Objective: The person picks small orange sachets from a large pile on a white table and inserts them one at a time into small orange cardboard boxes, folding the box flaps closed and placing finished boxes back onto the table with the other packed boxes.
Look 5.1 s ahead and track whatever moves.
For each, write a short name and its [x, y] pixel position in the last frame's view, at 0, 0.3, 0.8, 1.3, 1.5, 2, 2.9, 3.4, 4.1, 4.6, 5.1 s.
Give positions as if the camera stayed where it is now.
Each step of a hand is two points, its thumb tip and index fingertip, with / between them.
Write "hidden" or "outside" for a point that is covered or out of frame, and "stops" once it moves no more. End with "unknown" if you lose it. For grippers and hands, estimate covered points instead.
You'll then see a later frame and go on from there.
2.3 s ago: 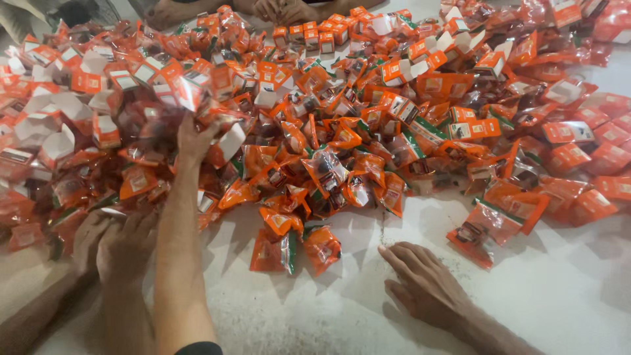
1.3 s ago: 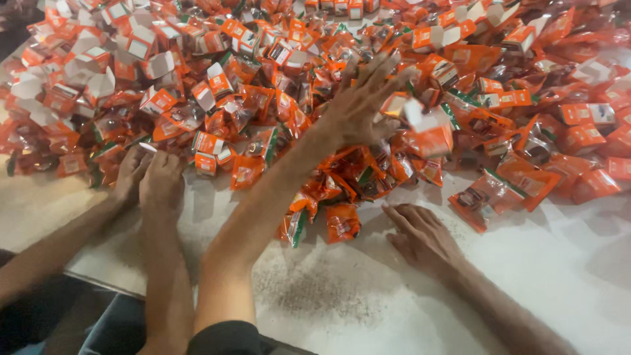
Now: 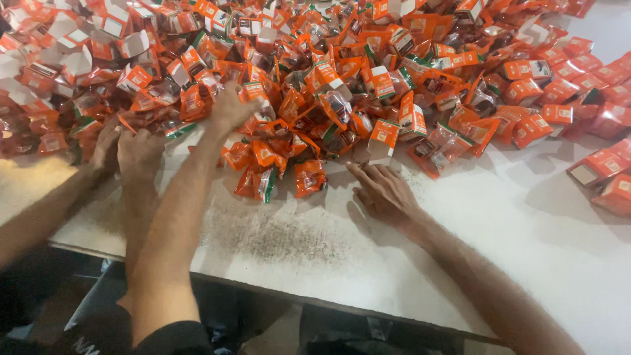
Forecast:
small orange box: [256, 99] [260, 85] [376, 117] [496, 107] [589, 112] outside [591, 189] stops
small orange box: hidden hidden [383, 156] [391, 201] [388, 220] [401, 226] [419, 201] [444, 198] [409, 211] [402, 209] [398, 207]
orange sachet: [440, 150] [440, 150] [440, 150] [440, 150] [440, 150] [440, 150] [440, 150] [459, 153] [410, 217] [395, 211] hidden
left hand: [267, 102]/[239, 80] [278, 107]/[248, 71] [393, 130]/[374, 98] [500, 119]/[481, 91] [592, 123]/[575, 98] outside [400, 185]/[415, 190] [452, 157]/[454, 141] [402, 221]/[413, 215] [394, 211]/[383, 186] [380, 214]/[401, 199]
right hand: [357, 192]/[351, 162] [357, 191]/[351, 161] [358, 191]/[398, 139] [380, 219]/[389, 186] [371, 237]/[374, 196] [370, 234]/[370, 209] [393, 217]/[417, 175] [435, 210]/[453, 185] [408, 236]/[413, 202] [398, 234]/[409, 201] [407, 233]/[407, 201]

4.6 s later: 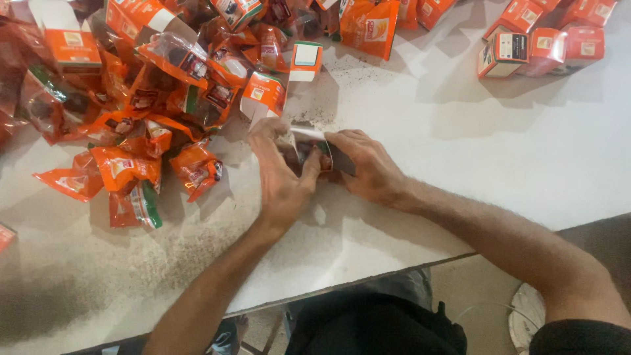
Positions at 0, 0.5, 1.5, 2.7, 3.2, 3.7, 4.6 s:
small orange box: [315, 153] [311, 152] [323, 152] [479, 20] stops
small orange box: [306, 61] [306, 61] [306, 61] [325, 148] [329, 147] [332, 147] [316, 146]
orange sachet: hidden hidden hidden [225, 96] [243, 103] [325, 153] hidden
left hand: [310, 153]/[287, 129] [296, 165]/[312, 137] [325, 171]/[318, 165] [223, 103]/[211, 87] [258, 127]/[246, 111] [335, 170]/[323, 139] [298, 143]/[308, 134]

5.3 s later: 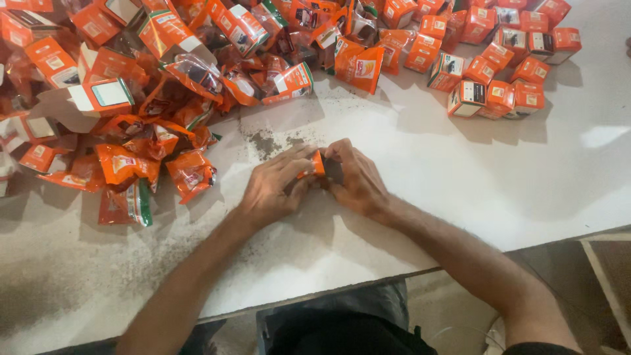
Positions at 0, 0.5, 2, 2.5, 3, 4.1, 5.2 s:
small orange box: [290, 84] [290, 84] [327, 161] [327, 157] [315, 156] [317, 154] [390, 66]
small orange box: [320, 165] [331, 139] [421, 73] stops
small orange box: [168, 35] [168, 35] [168, 35] [168, 35] [168, 35] [168, 35] outside
left hand: [307, 178]/[310, 164] [316, 180]/[317, 154] [309, 169]/[313, 159] [314, 146]/[312, 133] [307, 145]/[308, 137] [308, 164]/[308, 156] [200, 33]/outside
right hand: [323, 182]/[331, 152] [338, 157]/[338, 116] [318, 176]/[318, 147] [317, 175]/[316, 144] [318, 173]/[319, 140] [321, 172]/[331, 142] [321, 149]/[342, 100]

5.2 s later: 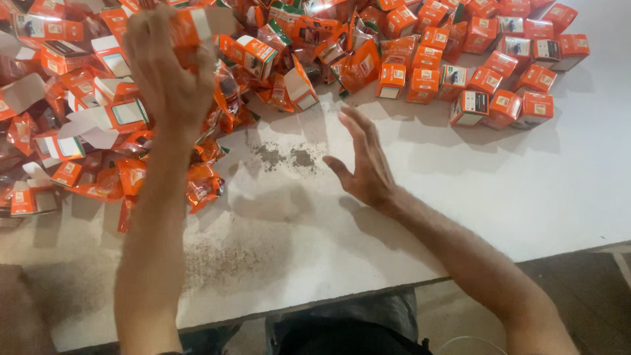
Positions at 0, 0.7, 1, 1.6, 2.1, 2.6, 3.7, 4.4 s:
small orange box: [195, 28] [321, 161] [317, 166] [322, 167] [312, 165] [310, 163] [315, 165] [388, 103]
small orange box: [299, 87] [299, 87] [299, 87] [299, 87] [299, 87] [299, 87] [299, 87] [295, 121]
orange sachet: hidden [279, 98] [264, 137] [309, 166] [308, 161] hidden hidden hidden
left hand: [208, 57]/[188, 25] [289, 114]/[289, 93] [279, 150]/[263, 151] [314, 176]/[316, 157] [313, 153]/[313, 144] [299, 155]/[304, 154] [310, 179]/[310, 163] [298, 148]/[294, 126]
right hand: [324, 162]/[343, 114] [323, 181]/[323, 149] [319, 186]/[321, 158] [323, 185]/[320, 158] [322, 182]/[324, 150] [320, 184]/[314, 159] [325, 181]/[331, 157] [355, 143]/[380, 95]

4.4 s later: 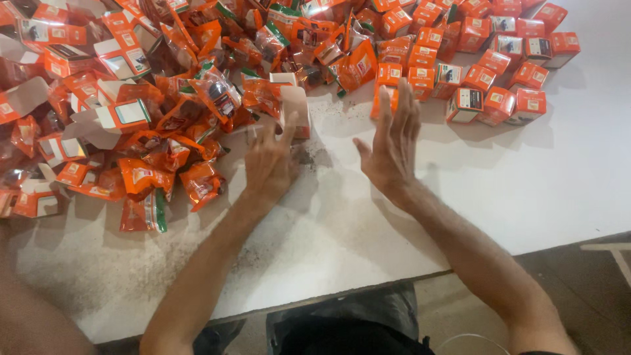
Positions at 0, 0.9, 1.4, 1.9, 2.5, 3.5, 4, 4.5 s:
small orange box: [385, 102] [440, 105] stops
small orange box: [296, 116] [327, 155] [333, 159] [324, 160] [312, 159] [323, 162] [390, 99] [408, 95]
small orange box: [277, 86] [277, 86] [277, 86] [277, 86] [277, 86] [277, 86] [305, 93] [351, 121]
orange sachet: [260, 97] [279, 118] [317, 161] [320, 157] hidden hidden hidden hidden
left hand: [299, 147]/[294, 126] [289, 132]/[290, 114] [315, 178]/[318, 150] [325, 159]/[325, 151] [309, 169]/[312, 150] [313, 176]/[313, 169] [311, 124]/[299, 93] [338, 171]/[340, 125]
right hand: [353, 141]/[378, 94] [325, 174]/[325, 142] [326, 182]/[324, 154] [327, 182]/[321, 152] [323, 179]/[318, 152] [328, 177]/[330, 148] [380, 113]/[401, 80] [344, 137]/[342, 114]

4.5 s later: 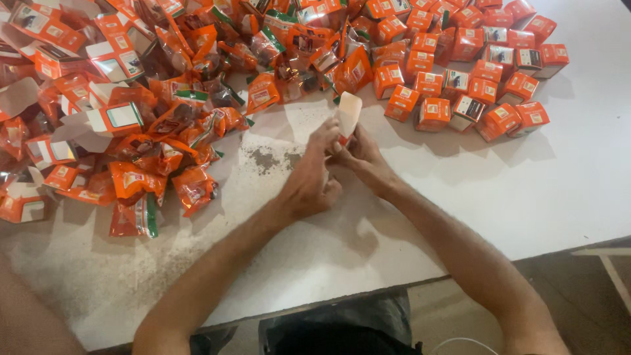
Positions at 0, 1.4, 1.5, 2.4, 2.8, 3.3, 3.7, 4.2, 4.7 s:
small orange box: [344, 128] [326, 165] [323, 164] [310, 164] [316, 165] [317, 164] [316, 173] [371, 88] [371, 88]
small orange box: [115, 119] [115, 119] [115, 119] [115, 119] [115, 119] [115, 119] [115, 119] [124, 112] [317, 149]
orange sachet: [262, 93] [308, 165] [309, 167] hidden hidden hidden hidden hidden hidden
left hand: [331, 177]/[334, 131] [309, 179]/[311, 155] [311, 171]/[310, 162] [297, 155]/[302, 153] [310, 169]/[314, 153] [308, 170]/[307, 165] [315, 197]/[306, 189] [139, 115]/[94, 94] [290, 180]/[283, 152]
right hand: [337, 144]/[336, 120] [320, 183]/[314, 153] [318, 184]/[313, 153] [321, 179]/[313, 155] [322, 179]/[327, 153] [329, 181]/[327, 153] [317, 188]/[313, 148] [315, 160]/[336, 110] [313, 174]/[327, 128]

